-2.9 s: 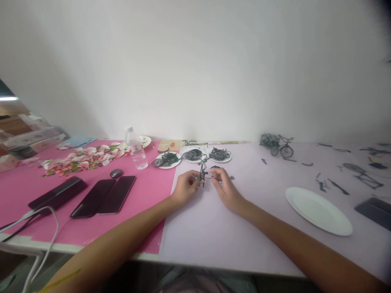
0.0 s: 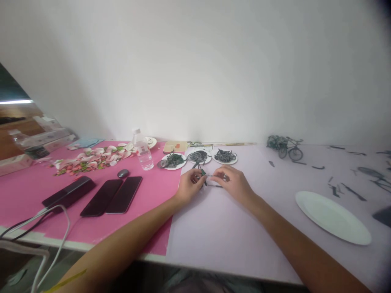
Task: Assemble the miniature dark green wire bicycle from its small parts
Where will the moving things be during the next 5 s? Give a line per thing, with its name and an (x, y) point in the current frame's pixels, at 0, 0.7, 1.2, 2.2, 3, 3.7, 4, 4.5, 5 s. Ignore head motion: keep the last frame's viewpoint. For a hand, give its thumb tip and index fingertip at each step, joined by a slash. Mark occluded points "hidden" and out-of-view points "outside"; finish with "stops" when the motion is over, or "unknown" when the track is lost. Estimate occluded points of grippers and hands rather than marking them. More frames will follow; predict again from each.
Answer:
right hand: (211, 177)/(215, 178) (208, 179)/(213, 182) (208, 179)/(215, 182) (209, 181)/(215, 182) (205, 185)/(210, 184) (223, 173)/(225, 174) (223, 173)/(227, 177) (224, 172)/(221, 169) (221, 171)/(218, 168)

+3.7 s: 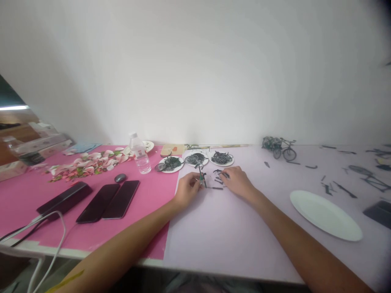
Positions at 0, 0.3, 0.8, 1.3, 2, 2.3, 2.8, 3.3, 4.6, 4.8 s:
curved dark green fender: (221, 171) (221, 171) (217, 169) (214, 170) (211, 172) (211, 172) (210, 174) (209, 174) (209, 172) (209, 181)
left hand: (202, 180)/(203, 177) (202, 180)/(203, 177) (203, 178)/(201, 178) (203, 177)/(201, 178) (197, 172)/(199, 175) (196, 172)/(198, 173) (197, 173)/(199, 173) (198, 174)/(199, 174) (200, 173)/(199, 175) (201, 174)/(199, 176)
right hand: (220, 175)/(222, 175) (220, 174)/(224, 179) (221, 173)/(218, 171) (217, 173)/(214, 170) (215, 175)/(211, 174) (214, 175)/(211, 175) (213, 176)/(209, 177) (213, 177)/(209, 177) (219, 171)/(214, 175) (215, 174)/(211, 180)

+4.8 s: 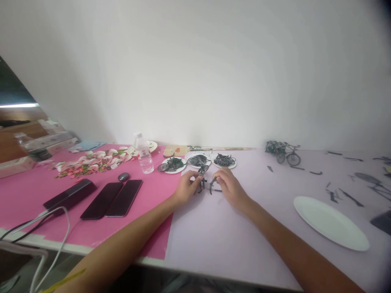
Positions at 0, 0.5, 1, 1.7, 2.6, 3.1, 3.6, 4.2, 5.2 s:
right hand: (218, 176)/(214, 182) (214, 180)/(209, 182) (212, 182)/(206, 182) (211, 181)/(208, 181) (213, 182)/(209, 184) (209, 185)/(208, 185) (212, 181)/(206, 182) (209, 185)/(201, 181) (213, 183)/(204, 179)

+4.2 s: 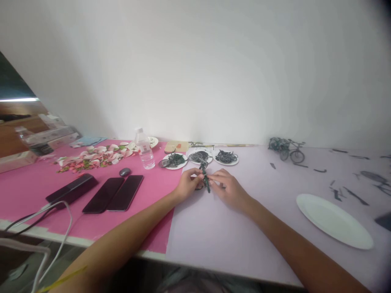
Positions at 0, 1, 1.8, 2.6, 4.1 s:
small thin screwdriver: hidden hidden (216, 187) (219, 172) (218, 179)
right hand: (211, 182)/(203, 178) (215, 180)/(205, 176) (218, 184)/(219, 187) (217, 172)/(214, 171) (213, 177)/(209, 175)

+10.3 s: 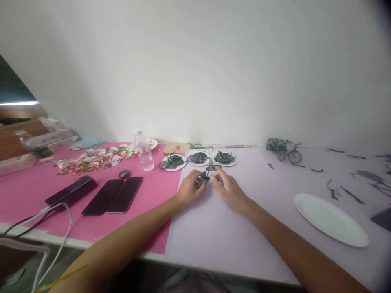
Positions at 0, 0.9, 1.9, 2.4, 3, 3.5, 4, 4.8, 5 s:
miniature dark green bicycle: (205, 173) (204, 173) (202, 171) (197, 170) (197, 171) (197, 171) (196, 170) (197, 167) (197, 166)
left hand: (206, 181)/(208, 176) (205, 180)/(207, 174) (202, 175)/(201, 171) (197, 171)/(192, 168) (197, 171)/(192, 168) (196, 171)/(191, 168) (198, 171)/(191, 169) (199, 171)/(194, 168) (200, 174)/(197, 169)
right hand: (213, 177)/(216, 182) (213, 177)/(217, 183) (214, 177)/(217, 181) (214, 184)/(213, 184) (206, 186)/(203, 189) (215, 181)/(206, 180) (214, 178)/(210, 180) (210, 182)/(209, 182) (209, 182)/(207, 182)

